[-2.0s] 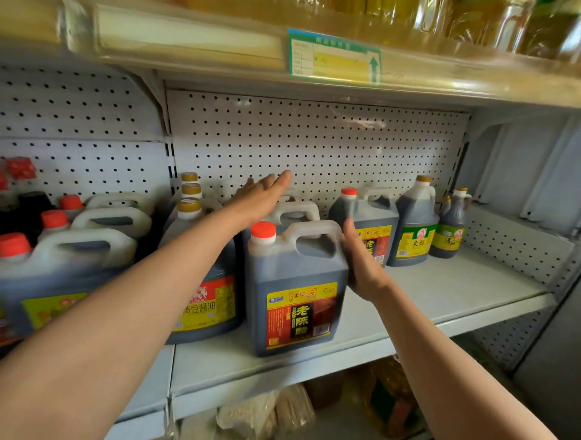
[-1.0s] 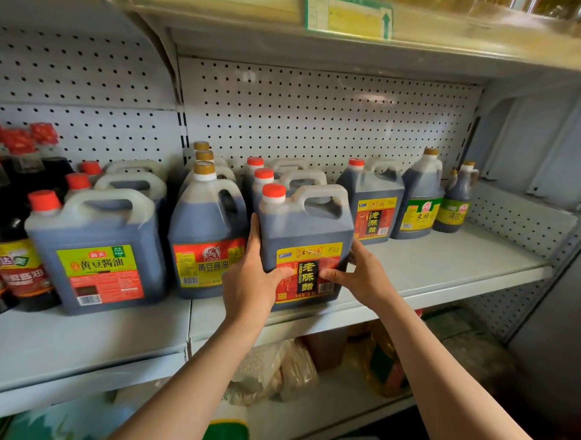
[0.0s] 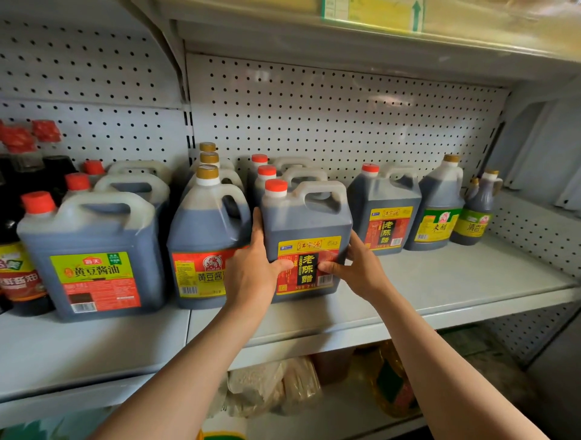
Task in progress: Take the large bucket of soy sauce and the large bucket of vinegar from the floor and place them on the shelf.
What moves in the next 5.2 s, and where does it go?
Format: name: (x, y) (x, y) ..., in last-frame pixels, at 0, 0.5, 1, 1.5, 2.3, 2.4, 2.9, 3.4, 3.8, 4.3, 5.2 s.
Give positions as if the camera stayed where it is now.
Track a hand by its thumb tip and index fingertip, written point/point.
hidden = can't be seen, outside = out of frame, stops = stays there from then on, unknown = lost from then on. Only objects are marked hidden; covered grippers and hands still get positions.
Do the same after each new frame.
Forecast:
red-capped aged vinegar jug: hidden hidden hidden outside outside outside outside outside outside outside (471, 332)
left hand: (290, 253)/(251, 206) (286, 249)/(247, 209) (294, 275)/(254, 244) (317, 431)/(306, 399) outside outside outside outside outside outside (452, 353)/(423, 258)
right hand: (320, 264)/(330, 234) (316, 259)/(327, 228) (322, 269)/(354, 236) (347, 426)/(380, 402) outside outside outside outside outside outside (523, 355)/(523, 324)

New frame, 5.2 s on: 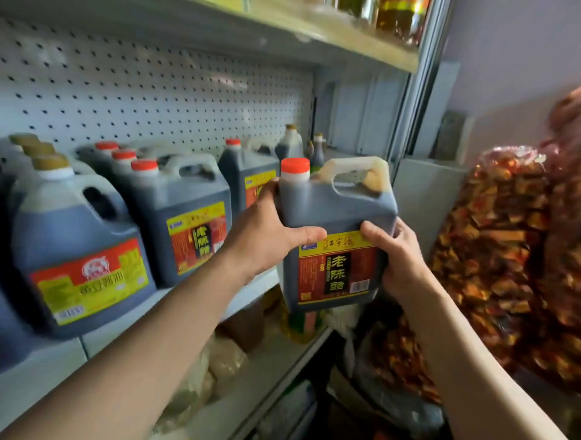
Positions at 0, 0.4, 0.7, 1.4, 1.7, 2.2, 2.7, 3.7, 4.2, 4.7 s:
red-capped aged vinegar jug: (336, 238) (296, 211) (272, 200) (271, 190) (256, 157) stops
left hand: (330, 234)/(297, 189) (296, 206)/(267, 177) (273, 192)/(243, 169) (284, 196)/(241, 181) (310, 241)/(276, 217) (295, 384)/(284, 355) outside outside outside outside
right hand: (362, 225)/(358, 213) (313, 197)/(308, 191) (289, 188)/(285, 181) (311, 192)/(311, 187) (337, 239)/(341, 229) (327, 385)/(334, 366) outside outside outside outside

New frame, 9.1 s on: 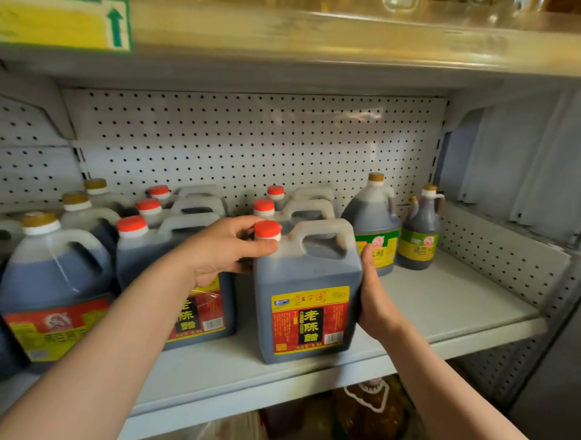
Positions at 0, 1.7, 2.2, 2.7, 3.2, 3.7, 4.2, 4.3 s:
red-capped aged vinegar jug: (292, 218) (302, 221) (288, 216) (290, 213) (289, 208) (283, 206) (279, 211) (279, 211)
red-capped aged vinegar jug: (300, 197) (282, 191) (277, 189) (280, 183) (275, 176) (269, 174) (274, 190) (274, 190)
left hand: (275, 249)/(280, 229) (324, 198)/(303, 188) (309, 191)/(290, 184) (304, 187)/(292, 183) (304, 191)/(295, 188) (302, 190)/(282, 185) (293, 174)/(277, 174) (289, 171)/(278, 174)

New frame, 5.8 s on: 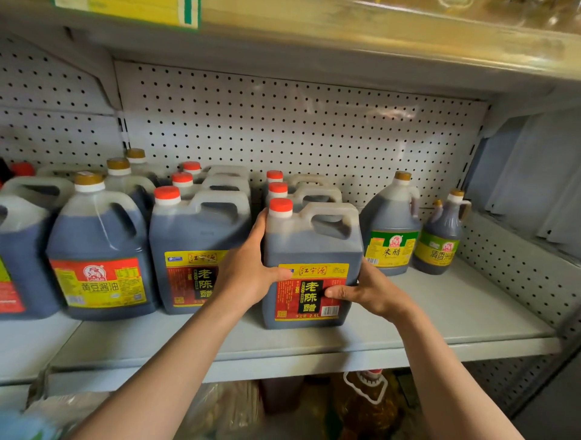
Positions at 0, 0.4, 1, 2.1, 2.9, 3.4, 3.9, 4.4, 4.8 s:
red-capped aged vinegar jug: (310, 266) (305, 255) (302, 251) stops
left hand: (291, 272)/(265, 205) (288, 255)/(258, 197) (278, 251)/(249, 197) (311, 179)/(310, 178) (313, 182)/(299, 182) (313, 185)/(301, 183) (289, 181)/(297, 174) (317, 179)/(295, 163) (286, 227)/(293, 192)
right hand: (327, 292)/(330, 261) (318, 277)/(325, 250) (314, 279)/(323, 245) (345, 198)/(314, 201) (332, 190)/(303, 194) (342, 193)/(305, 199) (341, 191)/(303, 197) (348, 190)/(337, 198) (325, 255)/(358, 230)

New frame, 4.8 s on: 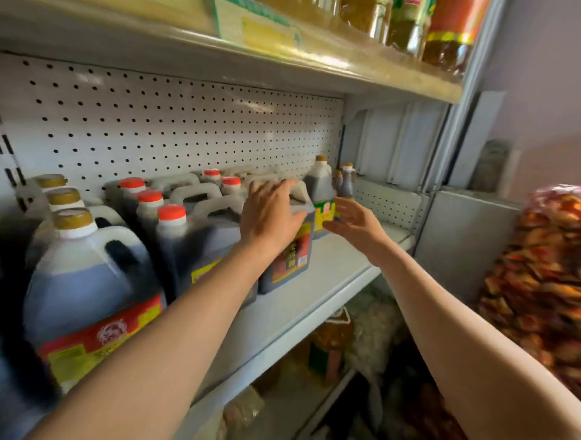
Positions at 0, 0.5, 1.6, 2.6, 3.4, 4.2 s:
left hand: (303, 211)/(294, 184) (374, 363)/(367, 314) outside outside outside outside
right hand: (323, 225)/(331, 202) (418, 386)/(429, 339) outside outside outside outside

